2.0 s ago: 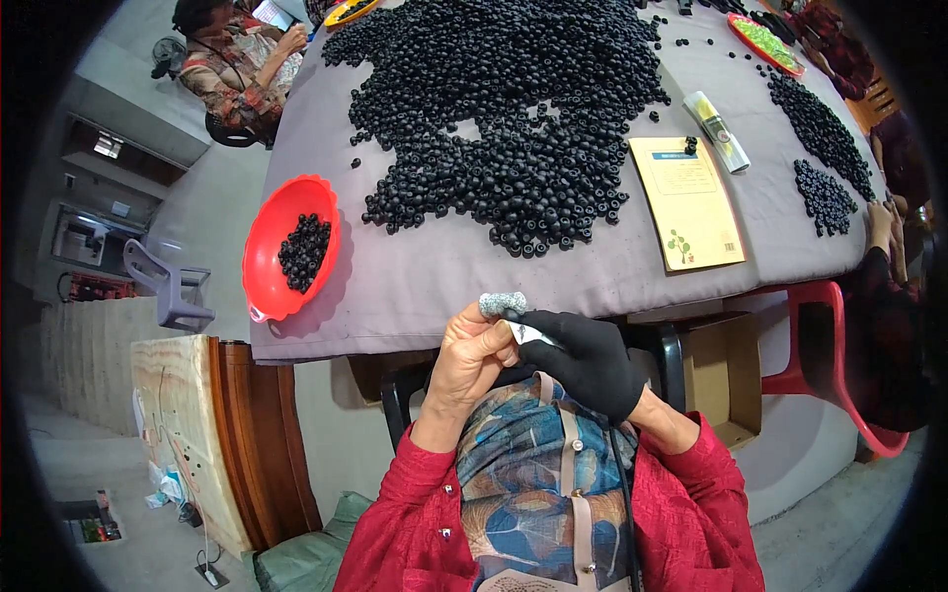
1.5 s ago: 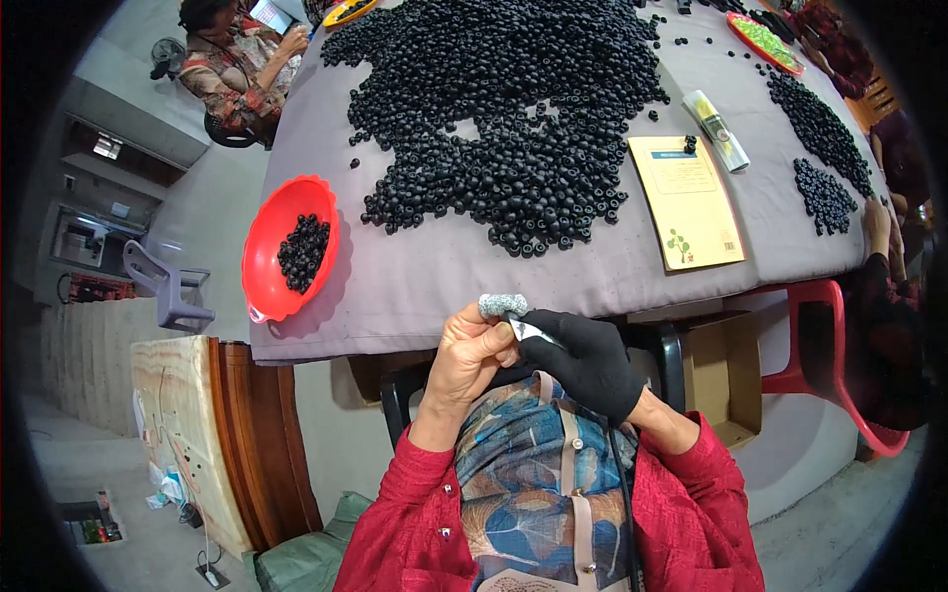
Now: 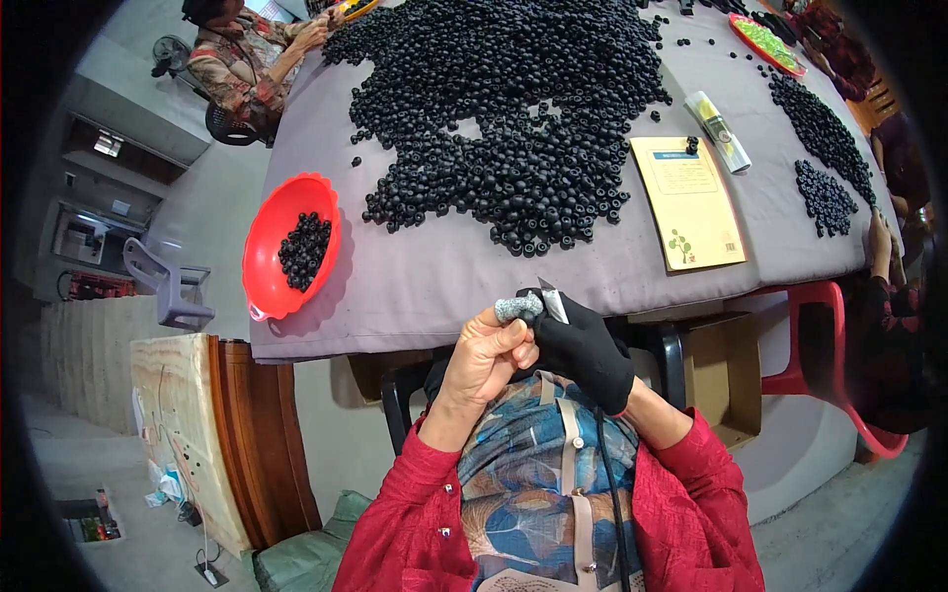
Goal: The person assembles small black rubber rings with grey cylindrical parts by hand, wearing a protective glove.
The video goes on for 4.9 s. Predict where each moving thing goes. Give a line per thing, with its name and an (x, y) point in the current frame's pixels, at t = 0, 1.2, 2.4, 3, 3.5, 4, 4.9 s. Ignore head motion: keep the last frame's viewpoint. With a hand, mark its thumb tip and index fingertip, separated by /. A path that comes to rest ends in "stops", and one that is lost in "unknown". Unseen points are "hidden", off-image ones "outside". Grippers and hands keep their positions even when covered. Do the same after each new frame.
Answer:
small knife with white-wrapped handle: (552, 303) (557, 302) (558, 300) (560, 298) (531, 338) stops
small black rubber ring: hidden hidden (537, 323) (526, 327) (513, 321) stops
left hand: (516, 323)/(521, 314) (491, 251)/(486, 231) (540, 332)/(547, 324) (522, 332)/(533, 322) (510, 331)/(519, 313) stops
right hand: (537, 317)/(523, 313) (543, 318)/(534, 306) (540, 316)/(532, 307) (554, 323)/(547, 303) (539, 356)/(530, 325) stops

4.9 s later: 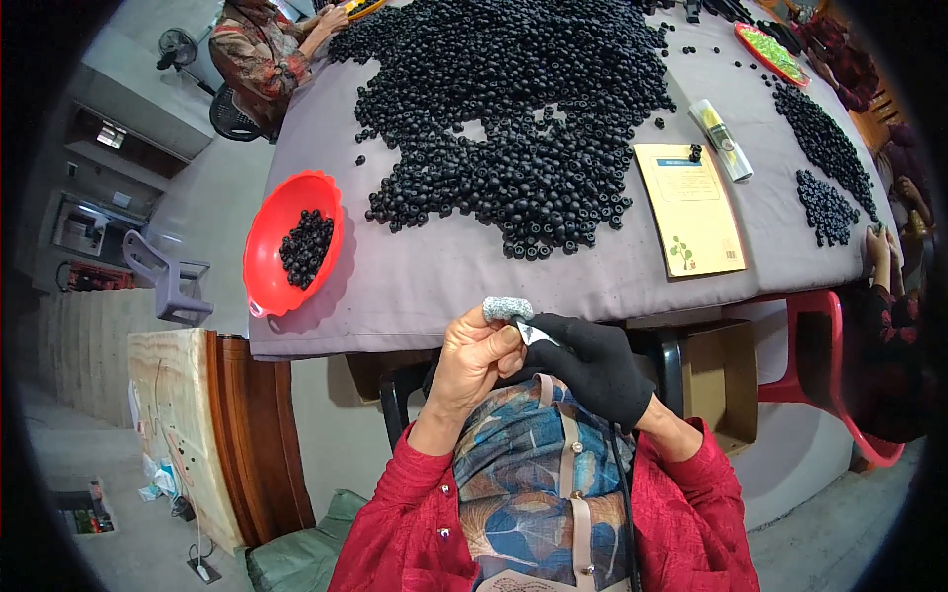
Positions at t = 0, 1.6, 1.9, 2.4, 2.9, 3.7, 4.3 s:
small knife with white-wrapped handle: (532, 333) (529, 335) (528, 334) (553, 308) (562, 310) (561, 311) (564, 297)
small black rubber ring: hidden hidden hidden hidden hidden (508, 253) (510, 277)
left hand: (514, 327)/(524, 309) (512, 327)/(523, 311) (510, 325)/(521, 310) (536, 338)/(545, 325) (417, 281)/(418, 269) (515, 265)/(505, 250) (509, 284)/(512, 273)
right hand: (541, 352)/(530, 322) (538, 353)/(530, 324) (537, 353)/(529, 322) (532, 325)/(522, 315) (546, 325)/(535, 309) (544, 322)/(537, 308) (549, 309)/(543, 299)

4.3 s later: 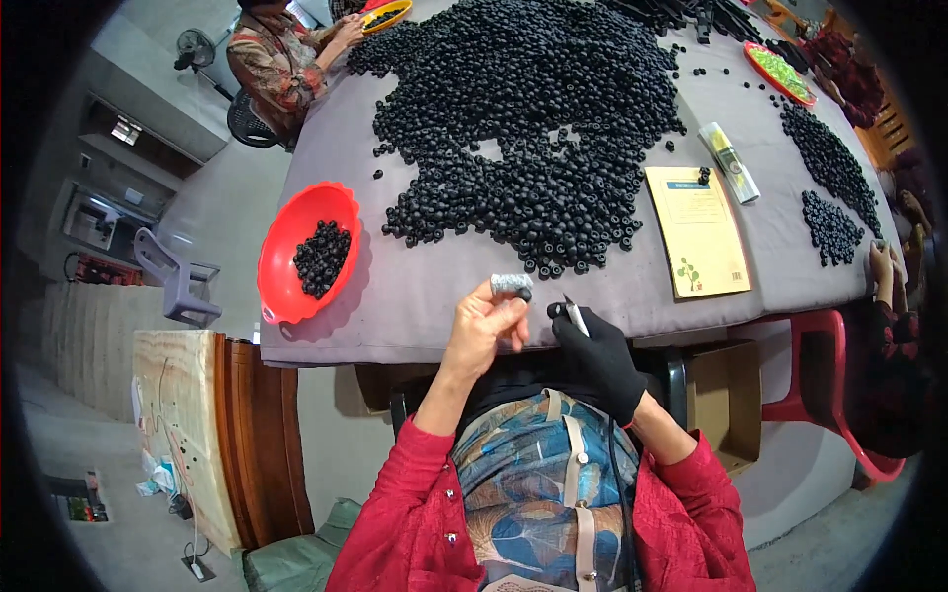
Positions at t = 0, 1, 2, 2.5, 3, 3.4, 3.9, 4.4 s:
small knife with white-wrapped handle: (575, 315) (575, 321) (540, 349) (541, 347) (539, 342) (537, 341) stops
small black rubber ring: (523, 295) (533, 336) (527, 330) stops
left hand: (522, 301)/(525, 291) (526, 341)/(537, 329) (518, 340)/(531, 321) (519, 338)/(531, 319) stops
right hand: (560, 327)/(554, 317) (569, 337)/(558, 317) (546, 368)/(544, 336) (546, 366)/(544, 334) (544, 363)/(542, 334) (544, 361)/(540, 334) (543, 356)/(538, 330) (541, 349)/(535, 336)

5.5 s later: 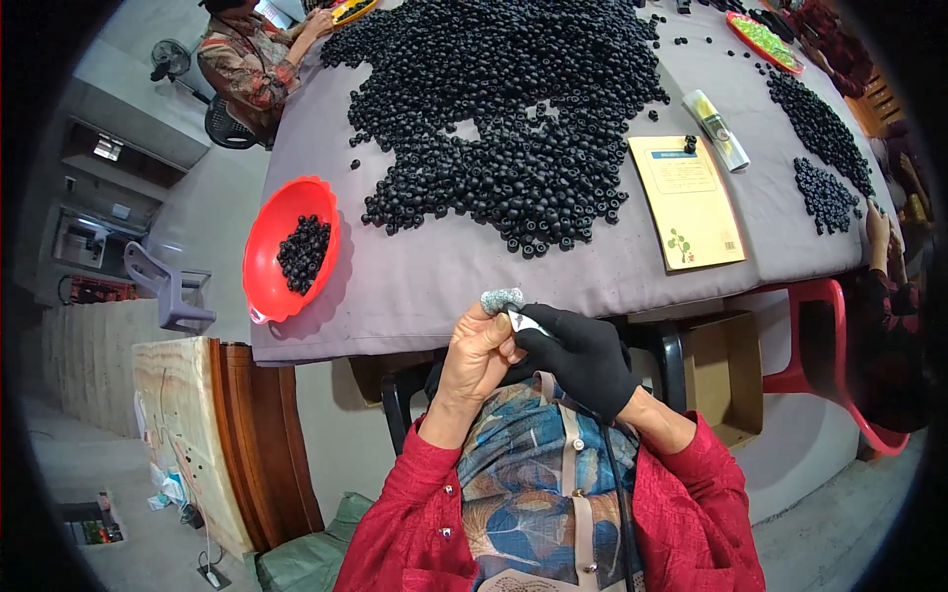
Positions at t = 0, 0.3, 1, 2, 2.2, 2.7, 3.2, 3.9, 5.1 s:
small knife with white-wrapped handle: (523, 321) (523, 321) (524, 315) (530, 309) (534, 308) (539, 305) (561, 300) (551, 305) (526, 327)
small black rubber ring: hidden hidden hidden hidden hidden (504, 248) (531, 303) (529, 320) (511, 310)
left hand: (503, 315)/(512, 297) (504, 317)/(513, 298) (509, 314)/(516, 298) (379, 244)/(372, 228) (502, 260)/(498, 241) (510, 247)/(500, 236) (522, 305)/(533, 294) (528, 329)/(534, 319) (501, 317)/(516, 304)
right hand: (529, 341)/(526, 312) (528, 338)/(525, 312) (530, 331)/(527, 311) (532, 324)/(531, 308) (537, 331)/(533, 309) (542, 321)/(540, 307) (542, 328)/(545, 290) (534, 332)/(531, 301) (533, 350)/(529, 313)

